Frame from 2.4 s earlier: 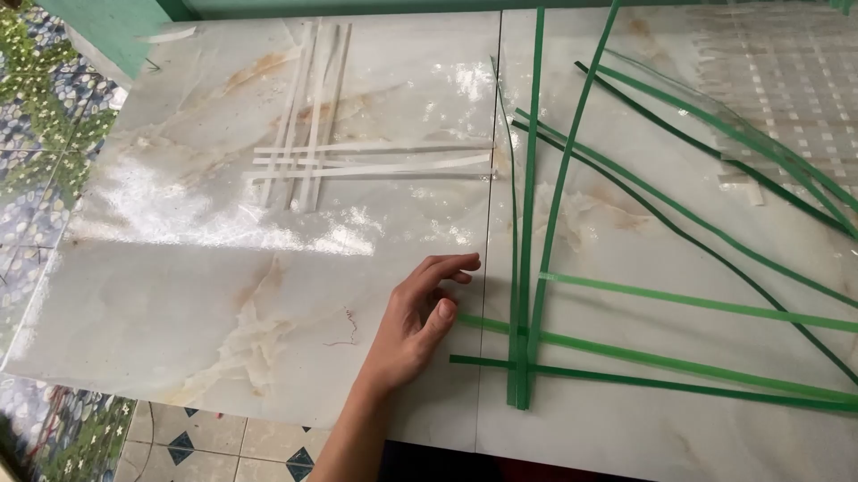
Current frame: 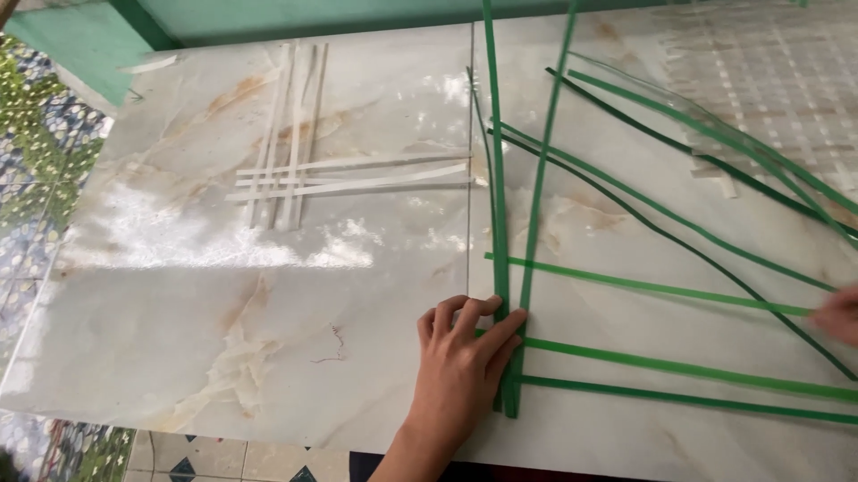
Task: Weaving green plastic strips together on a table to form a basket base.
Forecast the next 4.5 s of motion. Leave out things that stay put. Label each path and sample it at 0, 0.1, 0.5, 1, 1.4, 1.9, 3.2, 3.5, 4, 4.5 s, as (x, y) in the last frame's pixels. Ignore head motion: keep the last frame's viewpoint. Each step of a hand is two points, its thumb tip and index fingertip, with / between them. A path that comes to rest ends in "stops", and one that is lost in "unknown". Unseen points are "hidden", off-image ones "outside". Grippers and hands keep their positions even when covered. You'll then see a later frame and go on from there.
light green plastic strip: hidden (666, 294) (598, 289) (625, 264) (659, 266) (664, 269) (678, 341) (705, 361) (708, 362) (694, 355)
wide light green plastic strip: (664, 364) (664, 364) (664, 364) (664, 364) (664, 364) (664, 364) (664, 364) (664, 364) (710, 374) (695, 372)
left hand: (515, 334)/(523, 316) (516, 335)/(523, 316) (516, 340)/(524, 318) (514, 339)/(524, 319) (513, 338)/(522, 321) (513, 338)/(522, 322) (513, 337)/(519, 323) (514, 341)/(491, 290) (469, 334)/(471, 293) (507, 392)/(506, 304)

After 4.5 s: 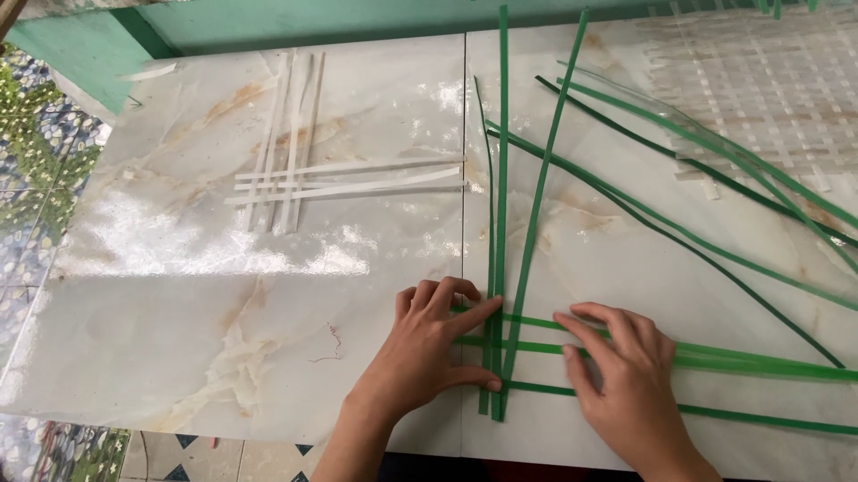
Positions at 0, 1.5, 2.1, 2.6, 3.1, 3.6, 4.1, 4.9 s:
light green plastic strip: (678, 347) (646, 329) (654, 333) (655, 331) (651, 332) (677, 333) (646, 315) (646, 315)
wide light green plastic strip: (678, 361) (664, 354) (667, 355) (662, 355) (655, 339) (670, 339) (646, 340) (646, 340)
dark green plastic strip: (684, 408) (562, 392) (700, 423) (678, 389) (663, 353) (721, 363) (659, 378) (659, 378)
wavy dark green plastic strip: (676, 240) (676, 240) (676, 240) (676, 240) (676, 240) (676, 240) (676, 240) (664, 186)
long green plastic strip: (536, 212) (512, 212) (515, 213) (518, 211) (518, 206) stops
left hand: (501, 386)/(500, 301) (498, 369)/(501, 301) (498, 370)/(505, 303) (494, 351)/(503, 301) (503, 361)/(501, 295) (506, 364)/(504, 301) (503, 358)/(503, 306) (510, 365)/(508, 317)
right hand: (563, 354)/(554, 316) (544, 379)/(546, 326) (537, 385)/(543, 321) (538, 369)/(541, 312) (536, 359)/(539, 313) (535, 361)/(541, 313) (647, 309)/(647, 280) outside/(854, 211)

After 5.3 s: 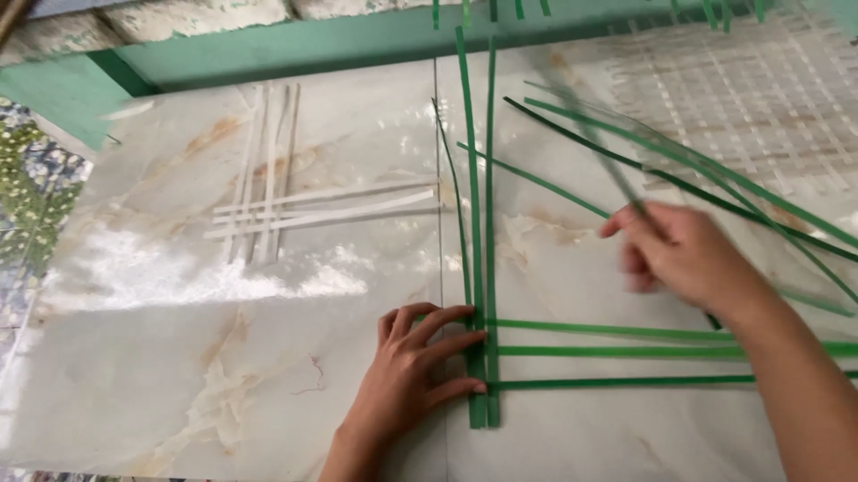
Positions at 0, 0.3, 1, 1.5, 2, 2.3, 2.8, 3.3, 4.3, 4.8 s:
wavy dark green plastic strip: (617, 174) (623, 129) (705, 196) (660, 154) (628, 153) (639, 167) (625, 163) (572, 177) (569, 249) (496, 251)
left hand: (487, 385)/(485, 334) (485, 385)/(482, 335) (483, 385)/(479, 339) (478, 382)/(472, 330) (516, 388)/(491, 326) (508, 379)/(489, 333) (506, 376)/(499, 351) (505, 377)/(498, 352) (503, 376)/(497, 348) (497, 371)/(495, 346)
right hand: (627, 211)/(608, 239) (650, 201)/(630, 210) (689, 217)/(667, 210) (591, 221)/(586, 212) (576, 250)/(568, 234) (571, 253)/(563, 247) (568, 246)/(561, 241) (566, 268)/(564, 255) (547, 384)/(565, 296) (500, 392)/(495, 298)

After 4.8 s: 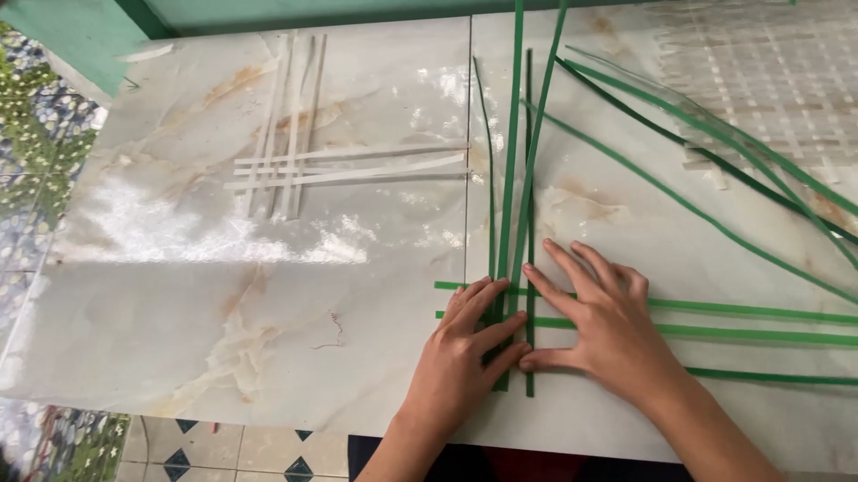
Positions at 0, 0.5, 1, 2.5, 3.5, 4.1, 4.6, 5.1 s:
medium green plastic strip: (697, 210) (697, 210) (697, 210) (697, 210) (697, 210) (777, 202) outside (725, 118)
left hand: (527, 341)/(526, 316) (518, 364)/(517, 293) (511, 362)/(515, 301) (496, 357)/(501, 278) (528, 369)/(505, 279) (529, 365)/(505, 276) (526, 362)/(506, 276) (533, 370)/(521, 289)
right hand: (522, 363)/(525, 270) (520, 360)/(525, 265) (520, 362)/(529, 262) (520, 363)/(527, 269) (685, 222)/(687, 187) outside outside (691, 148)/(697, 131)

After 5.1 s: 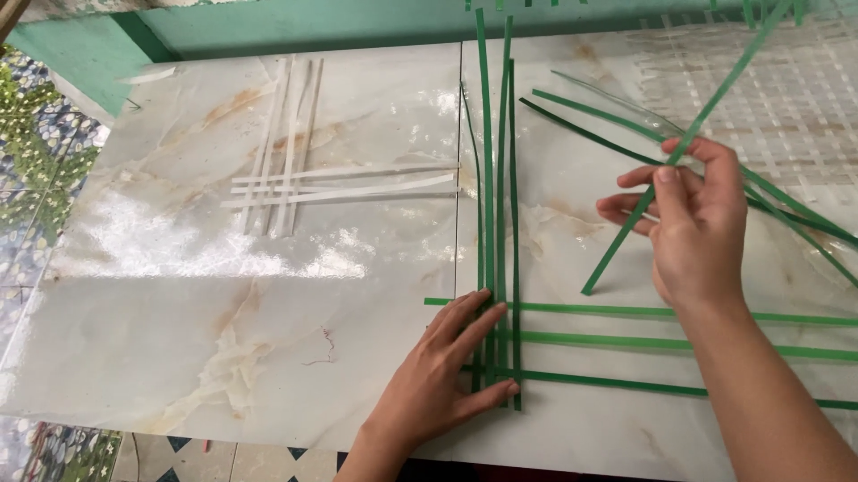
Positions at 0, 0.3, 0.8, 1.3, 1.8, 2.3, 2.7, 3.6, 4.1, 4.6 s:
dark green plastic strip: (652, 387) (652, 387) (652, 387) (652, 387) (652, 387) (652, 387) (652, 387) (652, 387) (652, 387) (709, 389)
medium green plastic strip: (681, 147) (651, 153) (646, 152) (612, 182) (641, 186) (668, 201) (619, 209) (534, 246) stops
left hand: (516, 387)/(504, 306) (520, 387)/(512, 327) (520, 385)/(512, 327) (519, 386)/(511, 326) (519, 387)/(512, 328) (518, 386)/(512, 327) (518, 387)/(512, 329) (519, 386)/(512, 325) (517, 388)/(510, 321) (527, 388)/(503, 289)
right hand: (663, 170)/(668, 155) (642, 176)/(638, 169) (638, 184)/(638, 183) (609, 237)/(613, 236) (617, 257)/(621, 253) (651, 275)/(672, 280) (584, 291)/(612, 292) (541, 392)/(540, 295) (550, 399)/(547, 300) (557, 375)/(554, 293)

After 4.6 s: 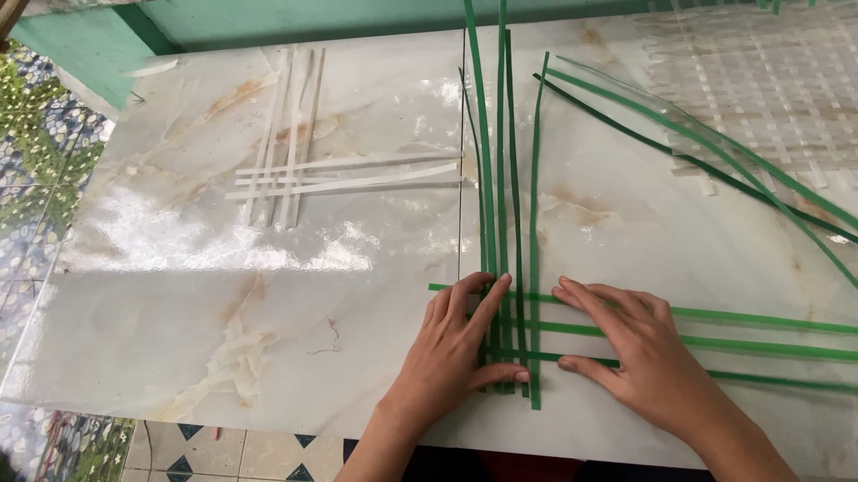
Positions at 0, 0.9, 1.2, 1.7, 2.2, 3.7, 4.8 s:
dark green plastic strip: (713, 375) (682, 375) stops
wavy dark green plastic strip: (516, 214) (516, 214) (516, 214) (517, 218) (518, 217) (512, 238) (517, 240)
left hand: (530, 376)/(506, 278) (528, 372)/(522, 301) (528, 371)/(520, 302) (524, 358)/(509, 287) (525, 370)/(517, 299) (521, 367)/(519, 302) (431, 308)/(439, 272)
right hand: (561, 363)/(558, 282) (527, 377)/(532, 282) (528, 381)/(534, 281) (527, 388)/(538, 281) (523, 395)/(530, 286) (521, 388)/(527, 288) (587, 326)/(581, 306)

